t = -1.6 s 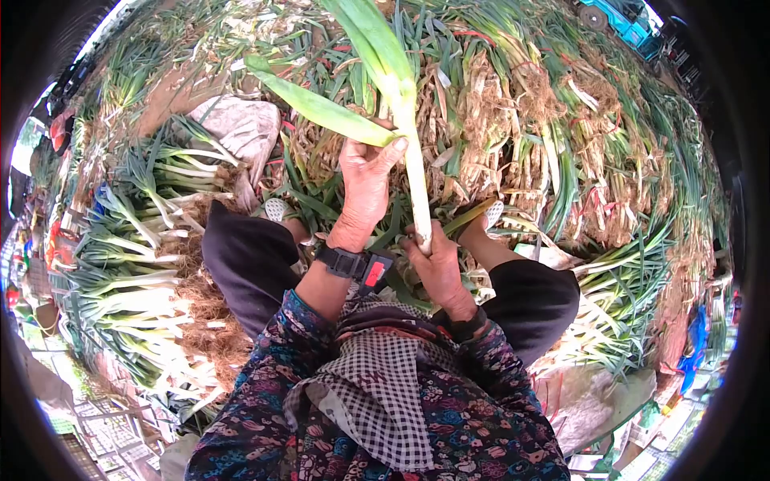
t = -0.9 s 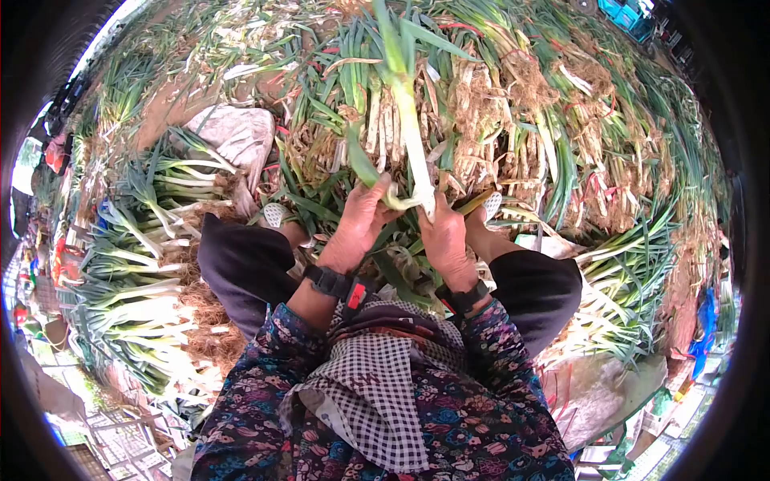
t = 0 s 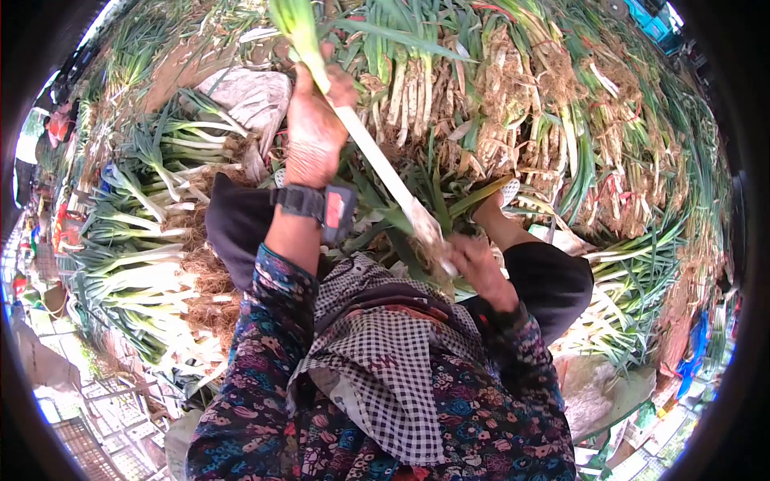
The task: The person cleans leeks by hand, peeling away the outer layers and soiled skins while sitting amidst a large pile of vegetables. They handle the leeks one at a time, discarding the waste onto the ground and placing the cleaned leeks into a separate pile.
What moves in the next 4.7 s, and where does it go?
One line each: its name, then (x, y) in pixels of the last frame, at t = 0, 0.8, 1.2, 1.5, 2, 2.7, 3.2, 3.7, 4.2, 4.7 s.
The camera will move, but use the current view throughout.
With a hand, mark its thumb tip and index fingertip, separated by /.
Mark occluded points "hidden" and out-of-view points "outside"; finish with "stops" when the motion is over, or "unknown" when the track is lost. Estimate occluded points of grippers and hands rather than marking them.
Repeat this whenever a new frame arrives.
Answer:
leek with long green leaves: (349, 120) (339, 110) (370, 176) (383, 152) (240, 106) hidden hidden hidden hidden hidden
thick leek with broad leaves: hidden hidden hidden hidden hidden (378, 95) (423, 97) (443, 161) (451, 168) (434, 157)
left hand: (299, 62)/(333, 48) (309, 80)/(326, 71) (296, 101)/(312, 111) (381, 137)/(395, 147) (219, 83)/(219, 89) (391, 102)/(384, 101) (437, 134)/(428, 144) (425, 148)/(428, 141) (435, 134)/(426, 114) (412, 122)/(401, 107)
right hand: (446, 254)/(451, 252) (389, 219)/(395, 207) (423, 280)/(430, 278) (415, 238)/(421, 229) (431, 274)/(431, 267) (410, 242)/(413, 237) (440, 183)/(436, 186) (439, 216)/(441, 215) (451, 271)/(442, 255) (440, 273)/(432, 258)

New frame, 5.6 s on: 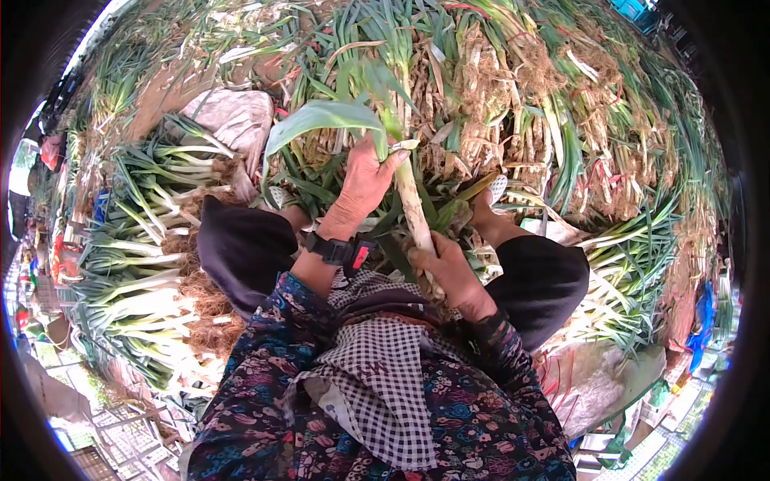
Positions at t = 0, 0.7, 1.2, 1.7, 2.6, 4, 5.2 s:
thick leek with broad leaves: (404, 180) (408, 160) (426, 161) (419, 156) (416, 157) (390, 150) (395, 144)
left hand: (402, 154)/(399, 146) (406, 140)/(391, 123) (446, 209)/(446, 197) (415, 138)/(423, 135) (413, 158)/(402, 153) (367, 120)/(392, 122) (353, 95)/(402, 93)
right hand: (414, 257)/(417, 248) (430, 236)/(440, 210) (429, 235)/(430, 222) (426, 233)/(431, 224) (422, 242)/(437, 224) (422, 225)/(412, 219) (417, 223)/(413, 206)

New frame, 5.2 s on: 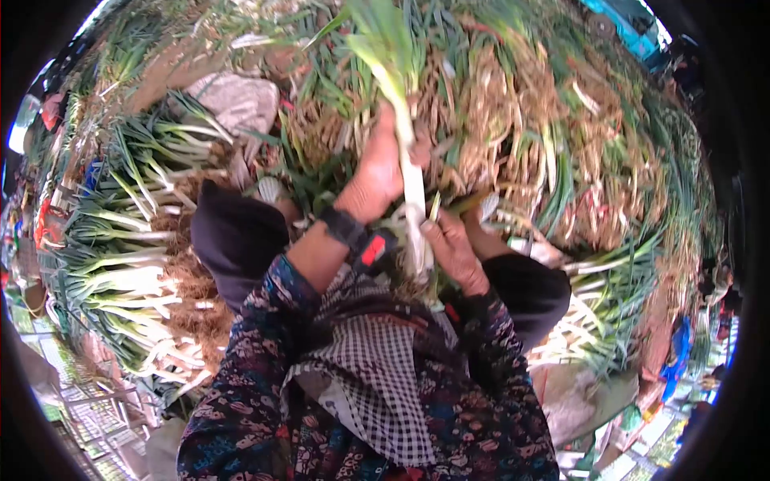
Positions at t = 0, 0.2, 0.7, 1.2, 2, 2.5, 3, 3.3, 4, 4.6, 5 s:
thick leek with broad leaves: (408, 150) (377, 147) (384, 139) (394, 147) (458, 200) (451, 205) (402, 150) (403, 169) (416, 198) (355, 113) (330, 125)
left hand: (375, 98)/(420, 103) (337, 89)/(374, 85) (351, 92)/(382, 89) (379, 112)/(397, 131) (452, 186)/(475, 202) (451, 199)/(451, 215) (400, 125)/(423, 138) (398, 147)/(424, 159) (415, 171)/(431, 185) (338, 63)/(347, 58) (325, 78)/(339, 86)
right hand: (419, 228)/(415, 212) (431, 277)/(429, 269) (408, 213)/(422, 182) (429, 317)/(434, 313) (561, 121)/(558, 89) (545, 162)/(539, 151) (437, 233)/(441, 219) (457, 167)/(457, 155) (523, 128)/(528, 105) (377, 234)/(393, 194) (351, 205)/(340, 188)

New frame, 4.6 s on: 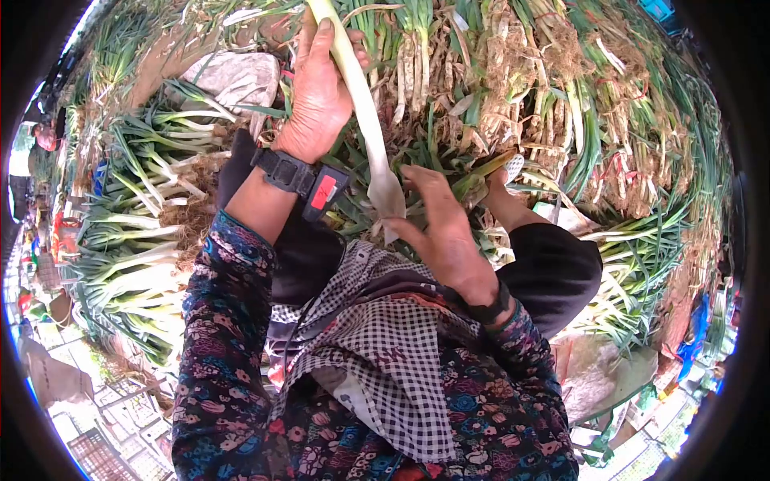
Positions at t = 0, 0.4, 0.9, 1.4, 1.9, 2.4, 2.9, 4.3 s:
thick leek with broad leaves: (354, 78) (327, 95) (294, 100) (278, 79) (300, 64) (298, 63) (297, 86) (279, 96)
left hand: (325, 23)/(337, 17) (316, 43)/(335, 49) (278, 40)/(293, 43) (242, 36)/(256, 38) (284, 36)/(286, 29) (289, 41)/(289, 34) (248, 39)/(286, 26) (221, 58)/(264, 29)
right hand: (392, 220)/(407, 172) (359, 186)/(346, 167) (345, 169)/(338, 161) (354, 148)/(359, 138) (347, 160)/(353, 146) (353, 165)/(356, 153) (363, 151)/(354, 151) (335, 169)/(330, 166)

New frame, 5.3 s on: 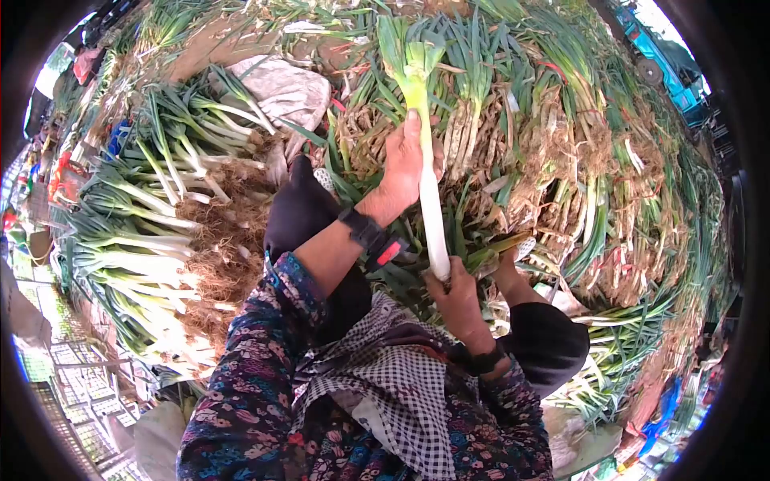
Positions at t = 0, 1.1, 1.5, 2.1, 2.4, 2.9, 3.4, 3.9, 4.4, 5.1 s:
slender leek: hidden (424, 137) (432, 143) (496, 172) (528, 183) (542, 207) (519, 206) (523, 214) (528, 229) (533, 231)
left hand: (412, 111)/(434, 122) (408, 128)/(410, 132) (452, 174)/(442, 182) (465, 225)/(465, 222) (520, 205)/(518, 189) (537, 225)/(537, 211) (517, 218)/(508, 213) (518, 289)/(515, 280) (533, 230)/(526, 201) (538, 233)/(531, 212)
right hand: (425, 276)/(438, 265) (408, 290)/(409, 283) (447, 258)/(448, 255) (487, 227)/(482, 227) (493, 260)/(494, 248) (491, 297)/(493, 286) (489, 284)/(500, 273) (489, 290)/(497, 288) (491, 305)/(489, 297) (491, 299)/(500, 294)

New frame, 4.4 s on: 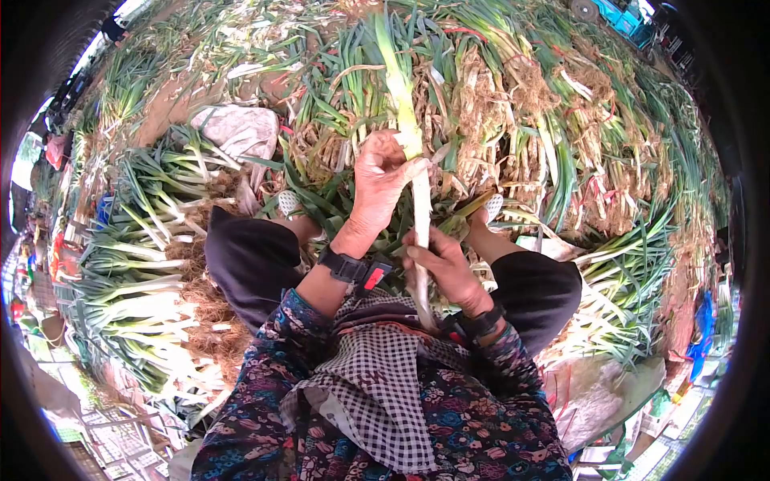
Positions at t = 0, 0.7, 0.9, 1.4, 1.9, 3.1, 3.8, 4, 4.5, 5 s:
slender leek: (415, 162) (422, 162) (421, 163) (406, 163) (437, 166) (407, 166) (415, 154) (405, 151) (335, 136) (347, 150)
left hand: (425, 163)/(408, 140) (425, 161)/(408, 146) (420, 168)/(407, 148) (403, 154)/(390, 146) (446, 251)/(447, 254) (409, 167)/(397, 161) (371, 138)/(398, 137) (388, 136)/(417, 131) (286, 87)/(302, 81) (303, 112)/(332, 91)
right hand: (416, 246)/(415, 240) (423, 244)/(431, 236) (425, 246)/(434, 234) (420, 256)/(423, 244) (435, 229)/(439, 225) (436, 248)/(445, 228) (427, 240)/(435, 218) (443, 219)/(435, 201) (451, 284)/(449, 277) (381, 212)/(391, 202)

